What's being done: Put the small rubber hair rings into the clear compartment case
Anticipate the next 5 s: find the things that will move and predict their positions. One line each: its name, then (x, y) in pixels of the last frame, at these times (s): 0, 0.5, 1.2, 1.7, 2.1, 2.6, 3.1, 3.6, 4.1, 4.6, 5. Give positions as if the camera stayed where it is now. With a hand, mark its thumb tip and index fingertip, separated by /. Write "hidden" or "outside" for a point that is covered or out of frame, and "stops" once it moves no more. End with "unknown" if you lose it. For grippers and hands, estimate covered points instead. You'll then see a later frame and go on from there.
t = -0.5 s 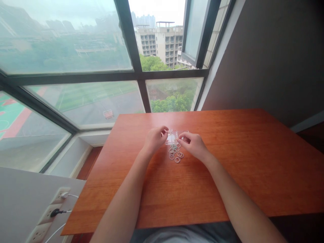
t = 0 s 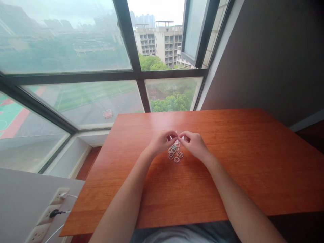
small pale rubber hair ring: (178, 138) (164, 128) hidden hidden hidden hidden hidden hidden hidden hidden hidden
small pink rubber hair ring: hidden hidden (178, 152) (179, 152) (178, 138) (179, 137) (180, 136) (164, 127) hidden hidden hidden
left hand: (177, 139)/(178, 141) (164, 128)/(164, 129) (165, 131)/(166, 130) (165, 131)/(166, 130) (165, 131)/(166, 130) (168, 132)/(170, 132) (178, 138)/(180, 138) (162, 128)/(163, 129) (165, 131)/(165, 130) stops
right hand: (179, 139)/(180, 139) (180, 140)/(179, 140) (180, 153)/(178, 153) (181, 153)/(181, 155) (180, 140)/(180, 141) (181, 138)/(181, 138) (181, 138)/(181, 137) (182, 137)/(181, 136) (182, 137)/(181, 137) (178, 146)/(173, 144) (178, 148)/(177, 149)

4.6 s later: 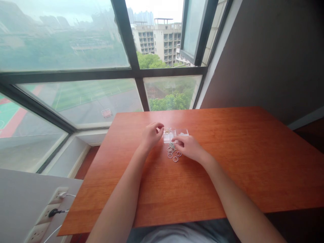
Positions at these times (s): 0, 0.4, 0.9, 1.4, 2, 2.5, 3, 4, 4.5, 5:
small white rubber hair ring: hidden hidden hidden (172, 152) (173, 152) (172, 151) (179, 133) (164, 128) hidden hidden
right hand: (176, 145)/(172, 143) (177, 147)/(176, 148) (176, 151)/(170, 152) (175, 152)/(172, 154) (176, 152)/(175, 154) (174, 150)/(174, 152) (181, 133)/(181, 133) (181, 134)/(180, 134) (179, 136)/(178, 136) (177, 148)/(176, 148)

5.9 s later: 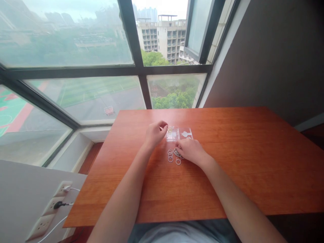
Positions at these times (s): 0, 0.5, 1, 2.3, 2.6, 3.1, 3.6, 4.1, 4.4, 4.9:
small pale rubber hair ring: (176, 148) (176, 147) (176, 139) (182, 134) (173, 130) hidden hidden hidden hidden hidden
small pale rubber hair ring: hidden hidden hidden (181, 143) (181, 143) (181, 143) (180, 134) (180, 132) (181, 132) (175, 130)
left hand: (167, 127)/(168, 127) (167, 127)/(168, 127) (167, 127)/(169, 128) (179, 134)/(181, 135) (172, 130)/(173, 131) (168, 128)/(169, 129) (169, 128)/(169, 129) (179, 132)/(181, 133) (180, 133)/(182, 133) (174, 130)/(175, 131)
right hand: (179, 147)/(178, 148) (179, 146)/(179, 147) (178, 140)/(178, 141) (184, 135)/(184, 135) (184, 142)/(183, 141) (183, 144)/(181, 144) (183, 136)/(181, 136) (182, 136)/(180, 135) (182, 136)/(180, 134) (181, 139)/(179, 139)

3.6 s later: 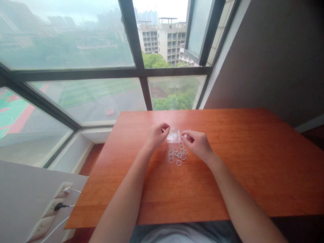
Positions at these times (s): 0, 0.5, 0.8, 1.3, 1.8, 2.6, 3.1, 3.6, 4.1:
small pale rubber hair ring: (181, 136) (181, 133) (181, 133) (175, 131) hidden hidden hidden hidden hidden
left hand: (169, 129)/(170, 130) (180, 133)/(182, 134) (180, 134)/(182, 134) (175, 131)/(175, 132) (174, 132)/(174, 132) (175, 135)/(175, 134) (173, 130)/(173, 130) (169, 132)/(169, 129) (168, 133)/(168, 130)

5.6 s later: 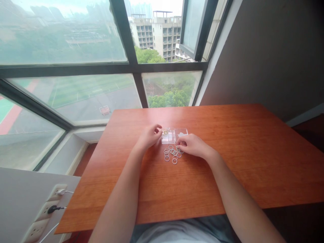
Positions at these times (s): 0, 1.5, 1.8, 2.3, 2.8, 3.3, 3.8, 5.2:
small yellowish rubber hair ring: (177, 144) (177, 133) (169, 129) (168, 128) hidden hidden hidden hidden
small pale rubber hair ring: hidden hidden hidden hidden hidden (172, 150) (173, 138) (167, 127)
left hand: (162, 132)/(163, 129) (175, 135)/(176, 136) (168, 130)/(169, 131) (168, 129)/(169, 127) (164, 127)/(165, 127) (164, 128)/(166, 127) stops
right hand: (180, 146)/(179, 147) (179, 134)/(178, 134) (180, 134)/(178, 134) (179, 136)/(176, 136) (175, 148)/(173, 149) (175, 151)/(175, 154) (176, 139)/(176, 140) (178, 136)/(178, 136)

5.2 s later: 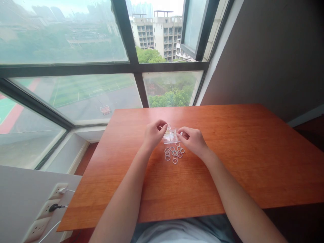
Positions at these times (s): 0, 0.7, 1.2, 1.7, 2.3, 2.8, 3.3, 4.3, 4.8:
small light blue rubber hair ring: (174, 153) (174, 153) (174, 152) (174, 151) (178, 132) (178, 131) (166, 126) hidden hidden
left hand: (167, 126)/(167, 126) (167, 127)/(169, 126) (167, 127)/(168, 126) (167, 127)/(169, 126) (169, 128)/(171, 127) (177, 133)/(178, 135) (166, 126)/(166, 127) (168, 129)/(169, 128) (168, 129)/(170, 128)
right hand: (179, 136)/(178, 135) (177, 140)/(175, 140) (178, 152)/(176, 154) (177, 151)/(177, 154) (180, 133)/(180, 133) (180, 132)/(180, 133) (180, 133)/(178, 133) (179, 155)/(177, 156) (178, 153)/(178, 156)

